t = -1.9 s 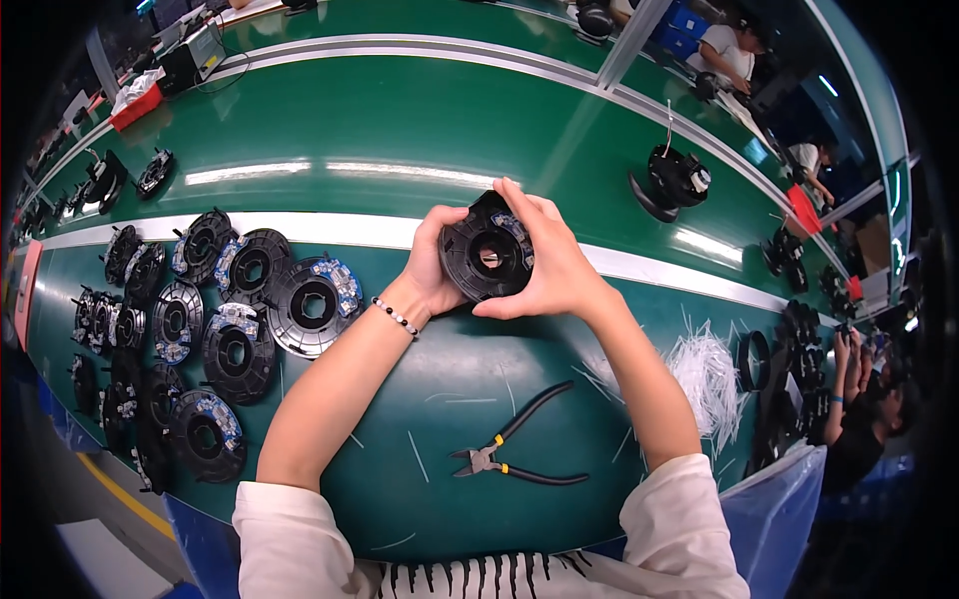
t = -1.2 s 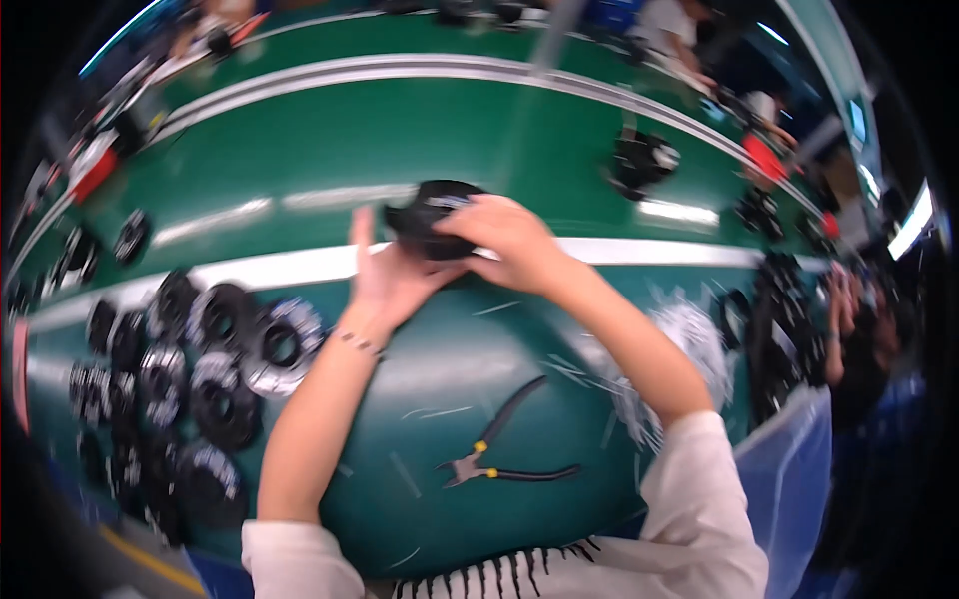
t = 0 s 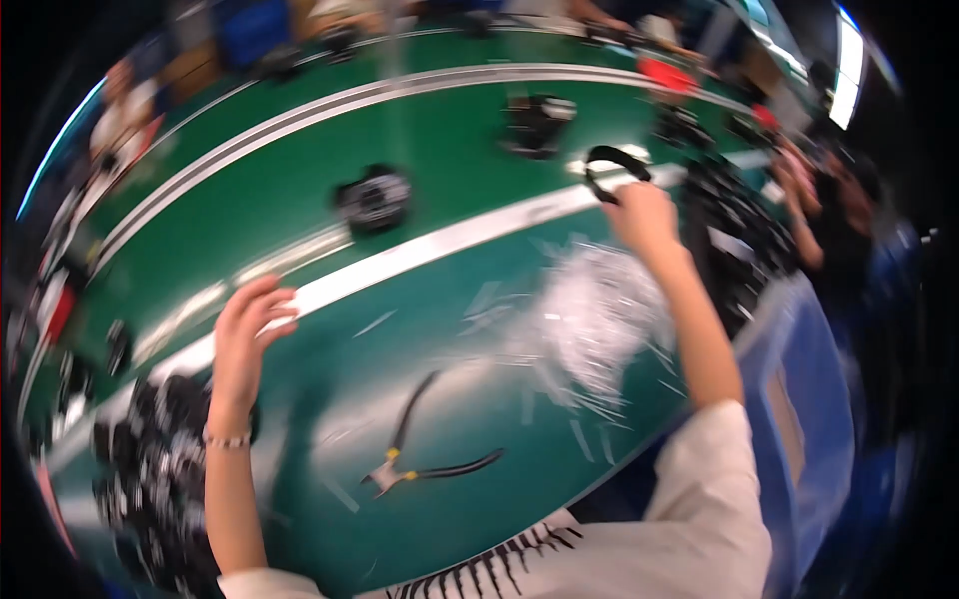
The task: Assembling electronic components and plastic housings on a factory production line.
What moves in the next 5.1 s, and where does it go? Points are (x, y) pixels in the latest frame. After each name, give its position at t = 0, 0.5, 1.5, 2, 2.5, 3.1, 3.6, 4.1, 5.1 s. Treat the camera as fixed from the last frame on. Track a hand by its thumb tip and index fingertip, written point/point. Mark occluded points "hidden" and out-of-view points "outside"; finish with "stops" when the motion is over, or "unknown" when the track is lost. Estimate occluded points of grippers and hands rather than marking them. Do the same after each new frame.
black plastic ring: (616, 175) (342, 338) (316, 310) (251, 327) (252, 324) (247, 362) (257, 357) (249, 350) (263, 323)
black disc with circuit board: (212, 422) (212, 421) (251, 411) (262, 328) (249, 354) (245, 368) (256, 363) (249, 366) (272, 354)
left hand: (260, 298)/(276, 280) (200, 395)/(179, 368) (255, 393)/(229, 366) (249, 314)/(259, 298) (215, 321)/(266, 294) (203, 336)/(266, 303) (235, 329)/(267, 311) (231, 328)/(232, 291) (282, 357)/(256, 309)
right hand: (605, 208)/(619, 203) (404, 335)/(373, 326) (327, 347)/(306, 240) (276, 375)/(269, 239) (270, 370)/(274, 247) (290, 406)/(243, 292) (291, 393)/(273, 294) (303, 347)/(268, 317) (346, 332)/(329, 300)

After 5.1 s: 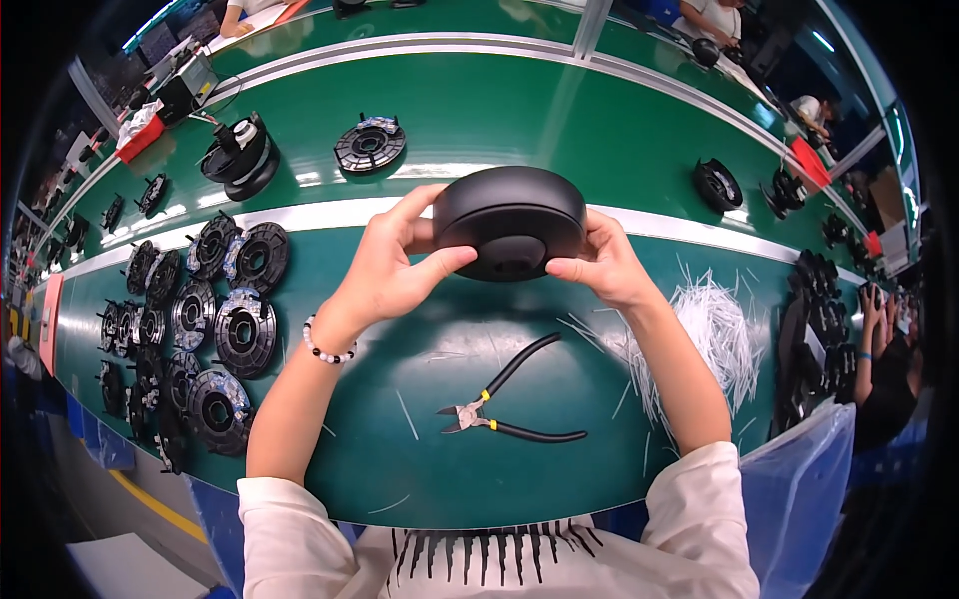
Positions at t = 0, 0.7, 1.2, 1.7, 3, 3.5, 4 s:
black plastic ring: (509, 214) (510, 242) (481, 198) (559, 152) (629, 164) stops
black disc with circuit board: (509, 252) (508, 272) (480, 198) (560, 156) (629, 163) stops
black and yellow cutting pliers: (499, 407) (499, 407) (499, 407) (496, 409) (395, 49) (370, 84) (438, 41)
white zip tie tail: hidden hidden hidden hidden (312, 132) (334, 119) (385, 82)
left hand: (474, 258)/(465, 195) (468, 270)/(466, 218) (440, 201)/(449, 199) (545, 169)/(550, 153) (297, 146)/(287, 136) (322, 121)/(322, 122) (368, 93)/(369, 96)
right hand: (547, 268)/(541, 229) (522, 272)/(529, 213) (536, 206)/(516, 196) (544, 455)/(503, 369) (446, 47)/(412, 20) (405, 74)/(380, 68) (479, 37)/(461, 25)

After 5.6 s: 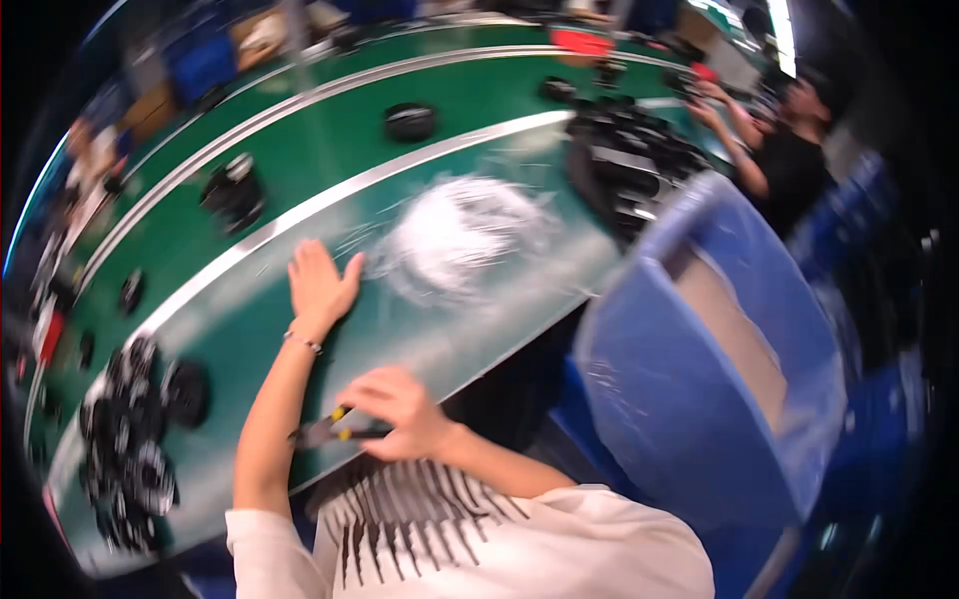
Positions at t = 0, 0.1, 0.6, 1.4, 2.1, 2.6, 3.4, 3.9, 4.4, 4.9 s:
black and yellow cutting pliers: (345, 425) (342, 427) (400, 403) (416, 392) (389, 419) (335, 372) stops
cardboard sheet with white liner: (731, 332) (731, 332) (731, 332) (731, 332) (731, 332) (731, 332) (731, 332) (731, 332) (747, 361) (766, 352)
left hand: (364, 262)/(318, 241) (398, 240)/(379, 218) (280, 461)/(225, 441) (260, 420)/(226, 403) (297, 402)/(275, 374) (274, 412)/(257, 384) (325, 421)/(313, 378) (324, 412)/(299, 373) (318, 410)/(306, 375) (316, 408)/(298, 376)
right hand: (372, 433)/(353, 396) (363, 435)/(349, 400) (384, 410)/(373, 381) (394, 409)/(376, 380) (386, 429)/(360, 393) (369, 399)/(357, 343) (647, 368)/(649, 359) (644, 344)/(643, 333) (665, 313)/(667, 307) (766, 305)/(764, 304)

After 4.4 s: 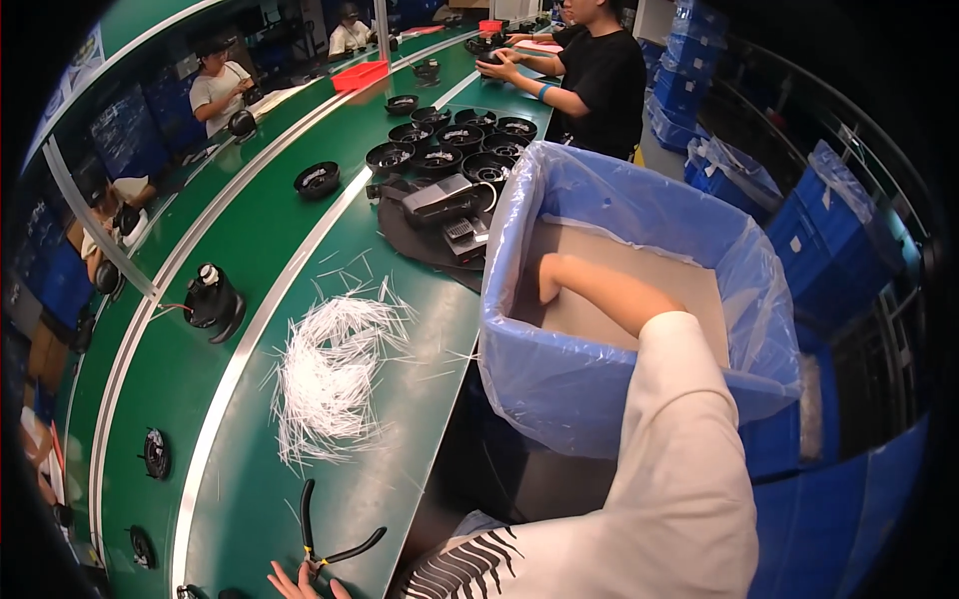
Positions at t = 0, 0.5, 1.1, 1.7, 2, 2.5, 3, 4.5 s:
black disc with circuit board: (156, 452) (156, 452) (156, 452) (156, 452) (156, 452) (156, 452) (156, 452) (190, 429)
cardboard sheet with white liner: (629, 292) (637, 288) (692, 225) (573, 19) (589, 71) (570, 152) (577, 166) (501, 101)
left hand: (331, 582)/(302, 565) (328, 582)/(299, 569) (332, 582)/(301, 567) (338, 587)/(311, 570) (347, 587)/(319, 571) outside/(222, 586) (229, 522)/(211, 492) (220, 461)/(206, 443)
right hand: (534, 297)/(533, 288) (613, 234)/(611, 235) (680, 129)/(672, 119) (717, 38)/(712, 38) (647, 141)/(638, 137) (592, 170)/(595, 165) (629, 179)/(633, 180) (441, 415)/(401, 398)

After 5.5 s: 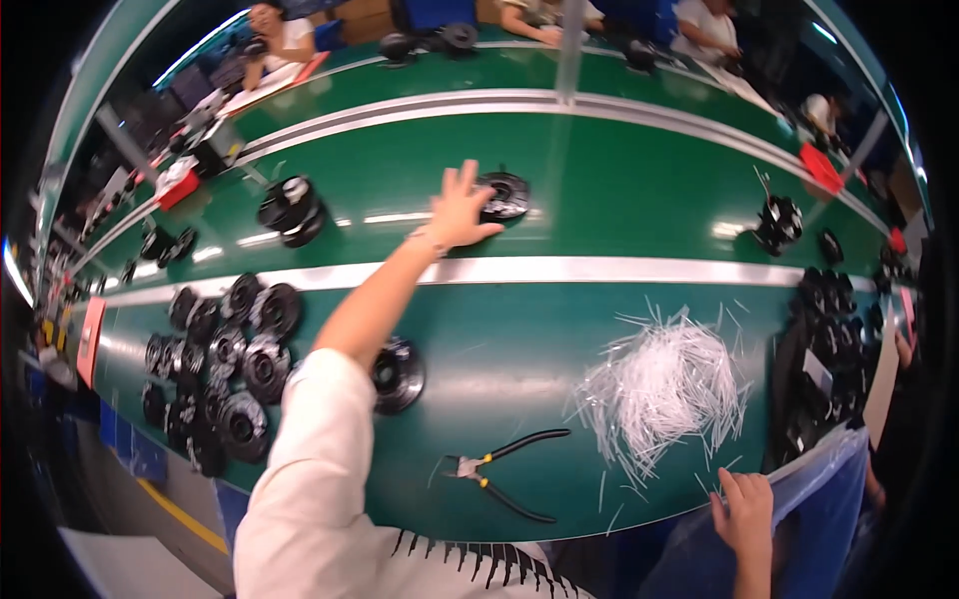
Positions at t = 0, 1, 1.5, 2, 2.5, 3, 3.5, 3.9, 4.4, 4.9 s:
black disc with circuit board: (501, 196) (403, 318) (395, 385) stops
black disc with circuit board: (243, 427) (243, 427) (243, 427) (267, 434) (256, 437) stops
left hand: (497, 232)/(492, 189) (455, 408)/(439, 345) (343, 404)/(306, 354) (289, 438)/(262, 415) (299, 465)/(289, 442) (405, 499)/(412, 478) (520, 525)/(522, 518) (559, 496)/(565, 490) (509, 490)/(520, 487) (470, 545)/(488, 546)
right hand: (716, 502)/(725, 475) (665, 514)/(664, 491) (518, 525)/(526, 494) (489, 501)/(491, 471) (529, 546)/(534, 537) outside outside outside outside unknown

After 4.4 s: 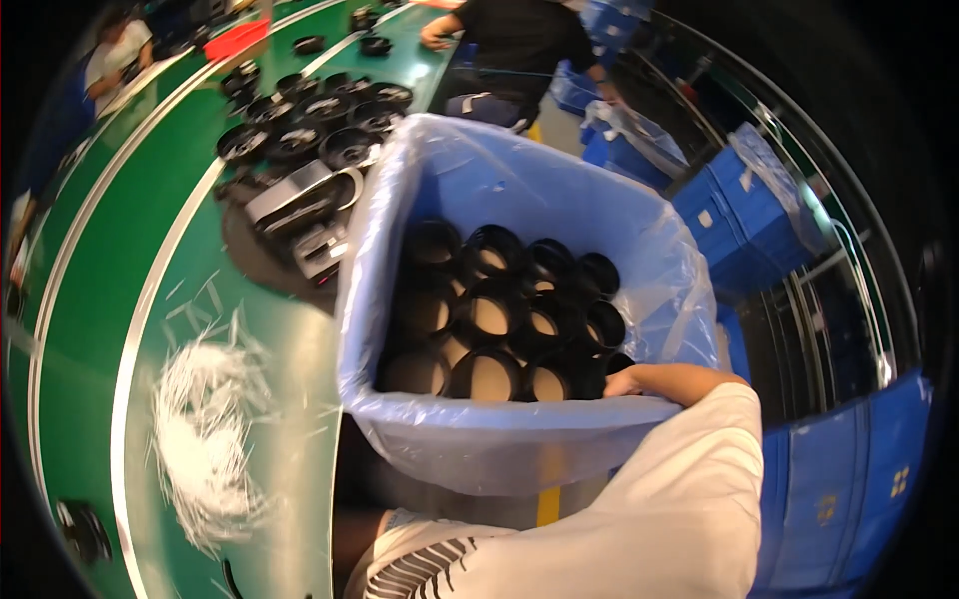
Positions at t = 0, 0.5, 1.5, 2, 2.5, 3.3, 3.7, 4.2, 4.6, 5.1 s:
black and yellow cutting pliers: (234, 581) (234, 581) (234, 581) outside (116, 496) (83, 428) (88, 412) (78, 393) (83, 370) (71, 326)
stack of black plastic rings: (611, 374) (658, 264) (244, 186) (170, 263) stops
white zip tie tail: hidden hidden hidden hidden hidden hidden hidden hidden (62, 373) (37, 380)
black motor base with wires: hidden hidden hidden hidden hidden (85, 375) (85, 365) (78, 354) (76, 358) (63, 389)
left hand: (322, 581)/(319, 571) outside outside unknown
right hand: (605, 412)/(607, 411) (670, 268)/(663, 224) (257, 159)/(259, 160) (310, 598)/(231, 595) (149, 535)/(104, 501) (94, 465)/(77, 421) (95, 449)/(83, 403) (86, 425)/(84, 398) (91, 404)/(83, 374) (62, 330)/(63, 341)

